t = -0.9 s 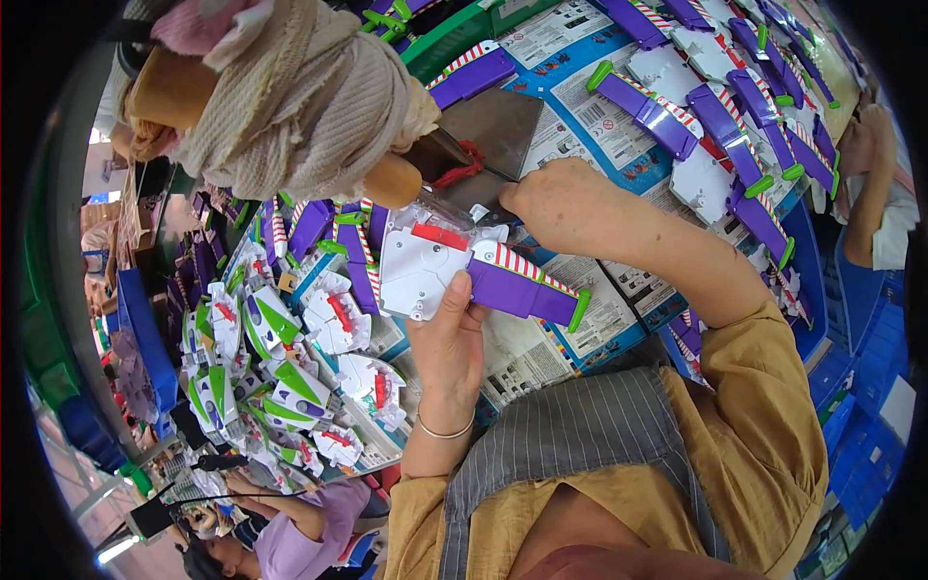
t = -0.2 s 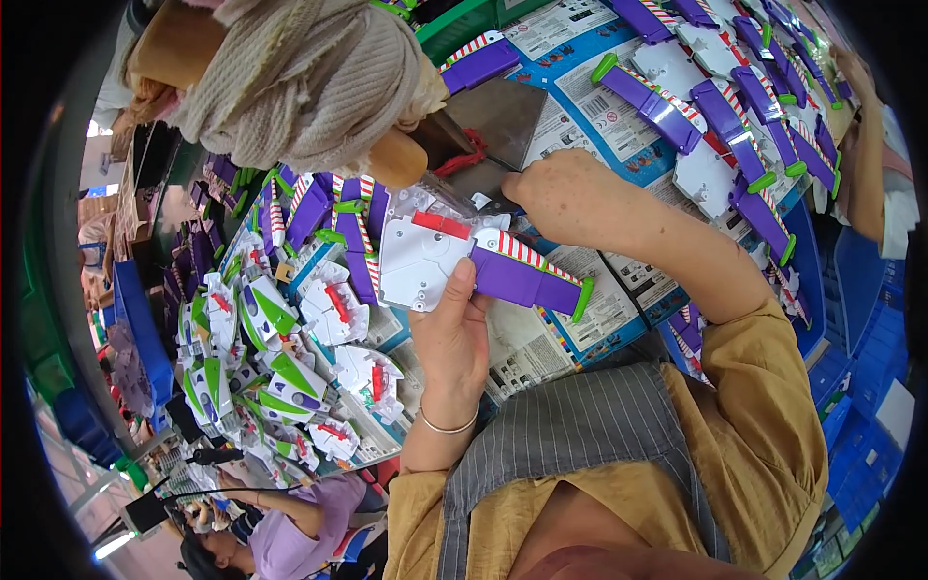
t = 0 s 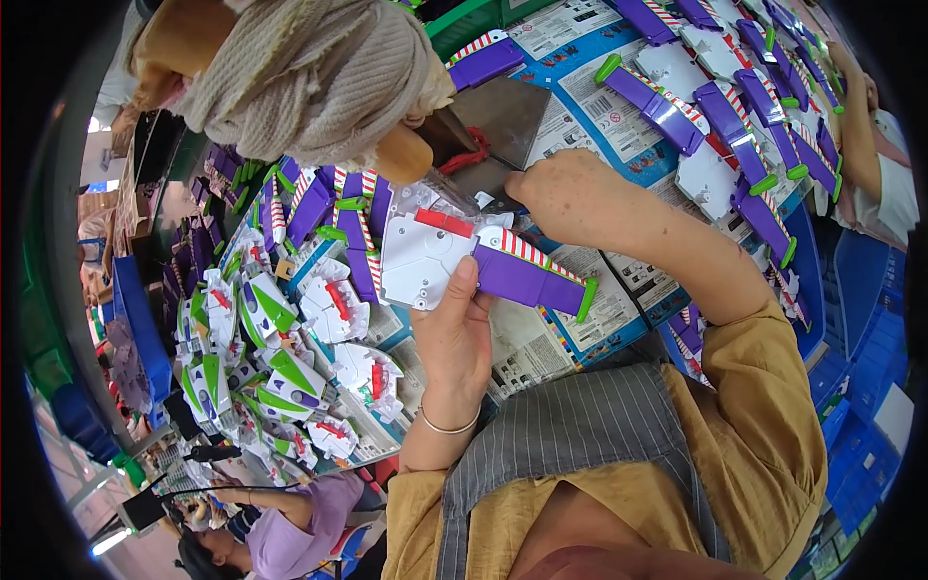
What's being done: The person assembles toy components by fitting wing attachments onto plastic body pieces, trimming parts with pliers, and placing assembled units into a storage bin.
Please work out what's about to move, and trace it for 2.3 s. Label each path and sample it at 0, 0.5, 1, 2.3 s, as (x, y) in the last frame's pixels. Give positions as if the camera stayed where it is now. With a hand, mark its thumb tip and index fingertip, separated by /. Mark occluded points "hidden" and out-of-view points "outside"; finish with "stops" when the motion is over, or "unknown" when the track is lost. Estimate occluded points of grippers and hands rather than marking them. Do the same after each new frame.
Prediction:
white toy body with purple wing: (470, 262) (515, 299) (521, 323) (560, 354)
blue-handled pliers: (519, 222) (544, 242) (598, 256) (549, 306)
purple wing with striped edge: (360, 252) (360, 252) (360, 241) (484, 369)
left hand: (465, 263)/(441, 236) (511, 323)/(494, 282) (378, 289)/(360, 284) (474, 355)/(472, 341)
right hand: (539, 205)/(529, 194) (570, 233)/(568, 226) (592, 268)/(566, 237) (574, 311)/(543, 294)

